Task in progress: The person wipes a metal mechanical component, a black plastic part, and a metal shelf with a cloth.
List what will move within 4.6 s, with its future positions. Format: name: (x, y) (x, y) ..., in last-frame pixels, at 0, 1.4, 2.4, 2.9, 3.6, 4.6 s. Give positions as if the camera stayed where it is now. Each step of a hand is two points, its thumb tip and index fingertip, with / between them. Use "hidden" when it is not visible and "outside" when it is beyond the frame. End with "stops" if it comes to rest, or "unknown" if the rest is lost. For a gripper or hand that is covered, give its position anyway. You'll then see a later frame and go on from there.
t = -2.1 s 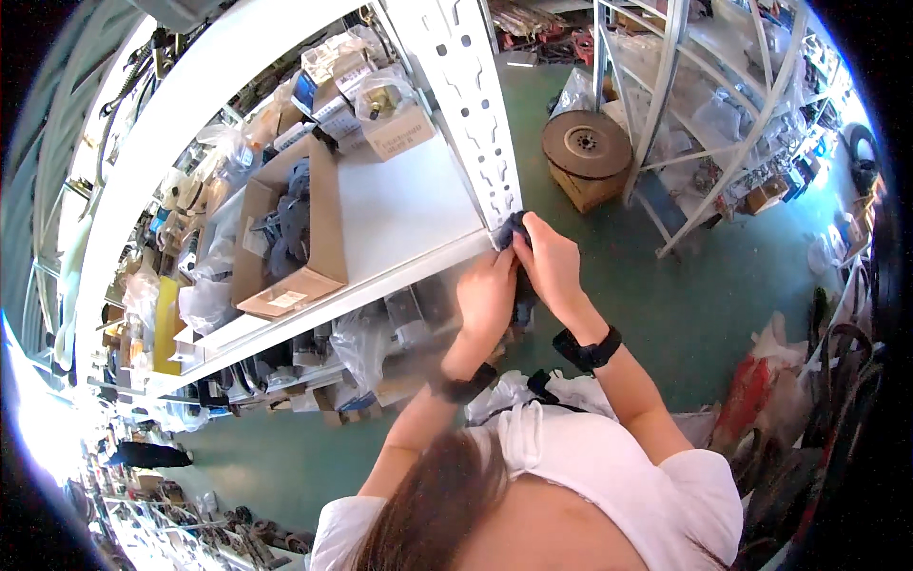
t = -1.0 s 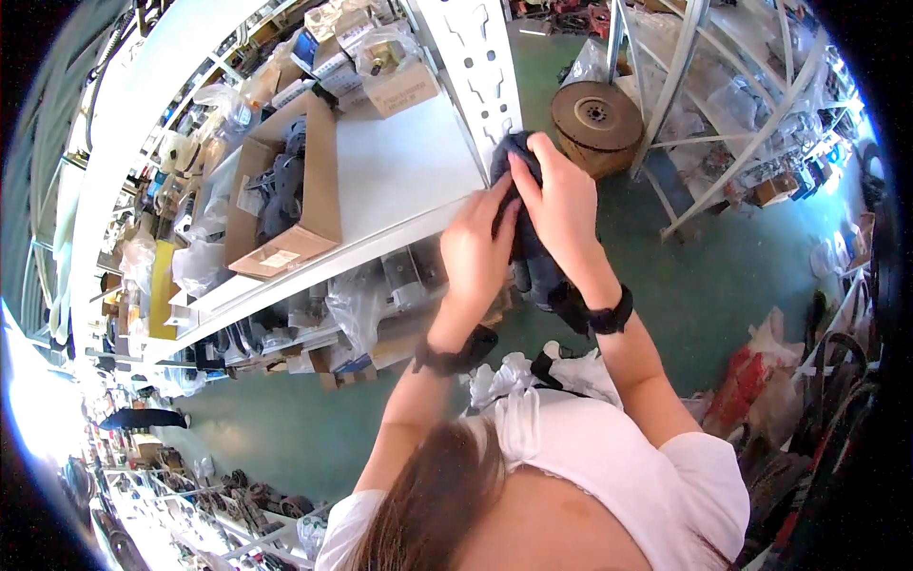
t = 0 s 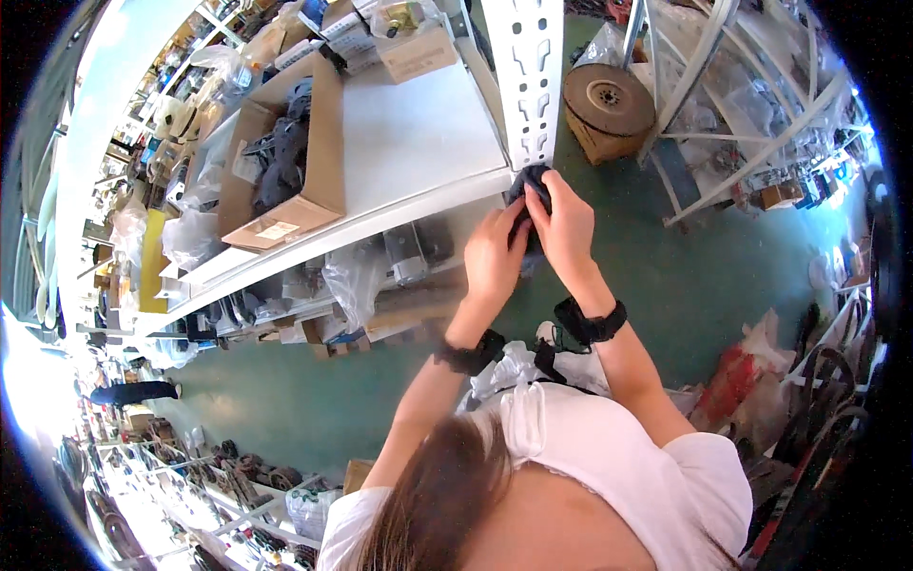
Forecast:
dark blue cloth: (528, 197) (528, 201) (397, 253) (485, 212) (308, 274) (347, 287)
left hand: (522, 226)/(521, 204) (518, 221)/(509, 198) (411, 261)/(395, 239) (498, 239)/(480, 209) (346, 298)/(321, 279) (362, 297)/(350, 282)
right hand: (529, 194)/(540, 188) (529, 198)/(543, 205) (398, 233)/(415, 232) (487, 190)/(500, 180) (303, 280)/(306, 273) (343, 262)/(350, 257)

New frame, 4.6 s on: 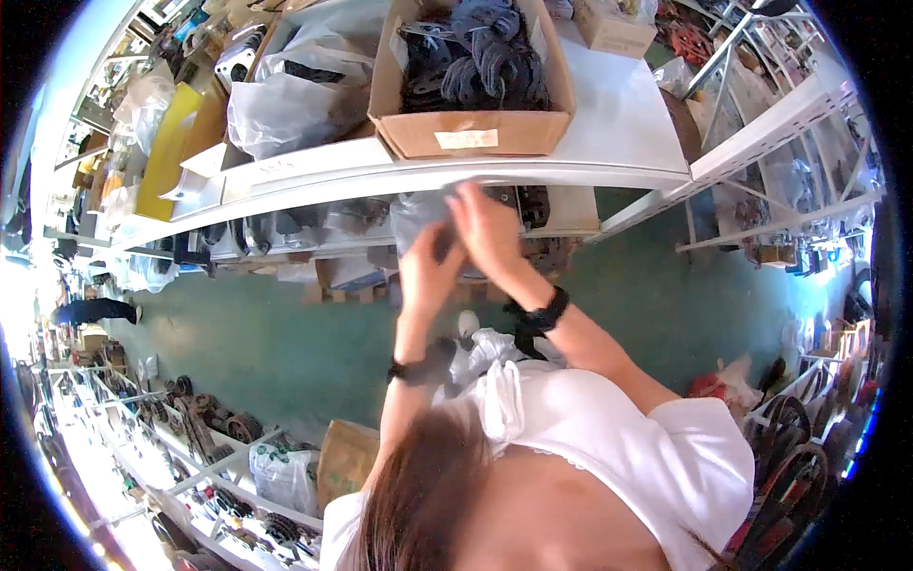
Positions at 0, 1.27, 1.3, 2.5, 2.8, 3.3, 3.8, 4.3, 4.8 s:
dark blue cloth: (445, 231) (514, 240) (520, 236) (630, 244) (637, 248) (640, 242) (536, 238) (629, 223) (562, 227)
left hand: (459, 247)/(443, 227) (514, 250)/(503, 227) (517, 252)/(508, 229) (618, 275)/(606, 225) (626, 277)/(615, 227) (634, 270)/(626, 256) (534, 253)/(534, 254) (621, 244)/(622, 242) (565, 248)/(569, 246)
right hand: (452, 202)/(462, 199) (522, 203)/(533, 203) (528, 203)/(539, 204) (656, 233)/(657, 232) (666, 238)/(665, 233) (660, 203)/(667, 199) (543, 196)/(547, 187) (644, 187)/(649, 185) (576, 190)/(583, 187)

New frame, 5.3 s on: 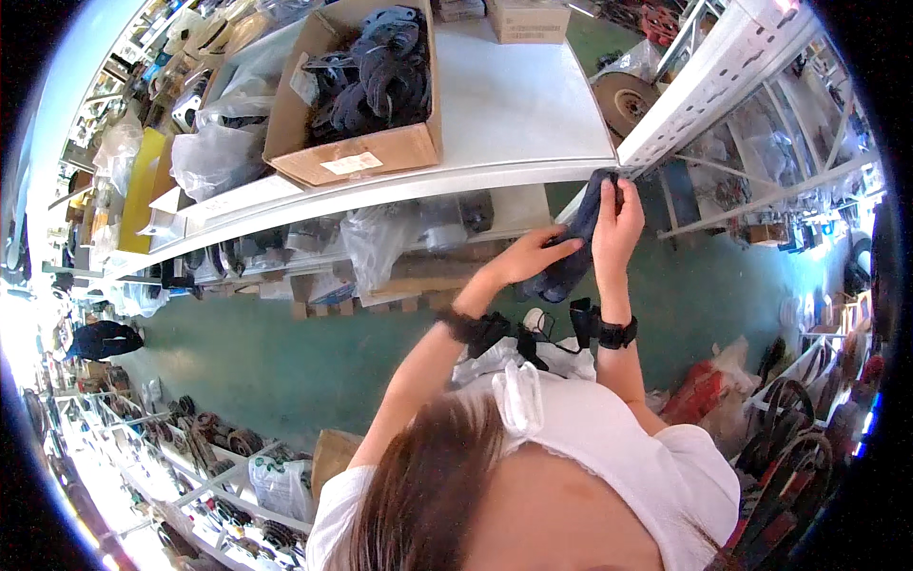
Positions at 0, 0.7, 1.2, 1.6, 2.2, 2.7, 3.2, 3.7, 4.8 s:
dark blue cloth: (579, 233) (404, 230) (373, 255) (454, 233) (264, 258) (444, 219) (489, 187) (472, 172) (412, 177)
open cardboard box of dark gaskets: (357, 93) (357, 93) (357, 93) (357, 93) (357, 93) (357, 93) (357, 93) (370, 78) (366, 60)
left hand: (577, 244)/(573, 251) (414, 263)/(412, 253) (376, 277)/(374, 271) (449, 253)/(452, 248) (288, 275)/(295, 278) (449, 248)/(452, 248) (485, 249)/(491, 229) (368, 153)/(345, 125) (371, 63)/(343, 48)
right hand: (604, 187)/(608, 185) (399, 202)/(409, 198) (370, 229)/(377, 221) (456, 192)/(469, 185) (247, 239)/(252, 229) (444, 202)/(457, 191) (489, 202)/(487, 171) (474, 200)/(468, 170) (359, 190)/(346, 169)

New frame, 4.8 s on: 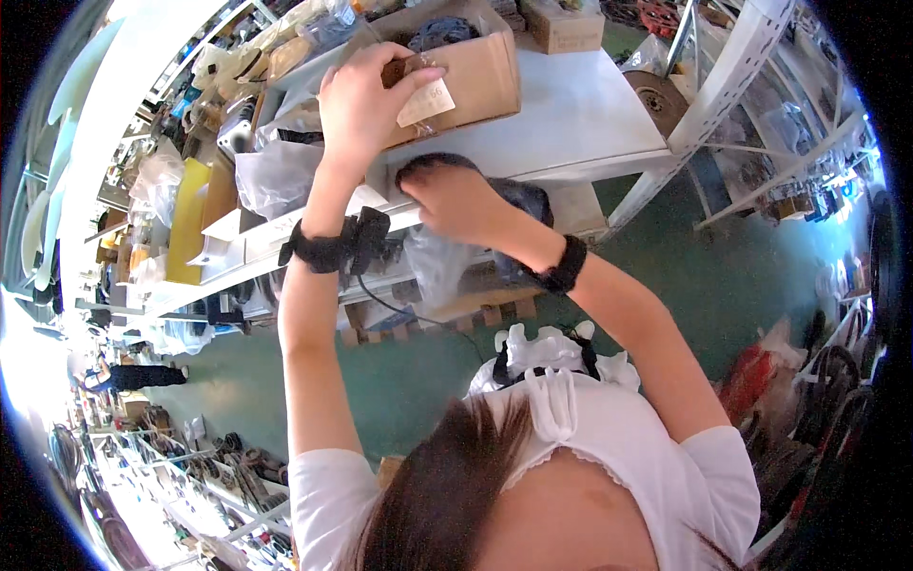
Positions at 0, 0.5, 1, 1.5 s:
dark blue cloth: (478, 188) (544, 200) (609, 181) (580, 187)
left hand: (441, 77)/(407, 64) (452, 114)/(423, 101) (450, 147)/(427, 138) (460, 155)/(437, 148)
right hand: (427, 206)/(411, 186) (555, 195)/(548, 160) (613, 179)/(614, 148) (562, 145)/(554, 122)

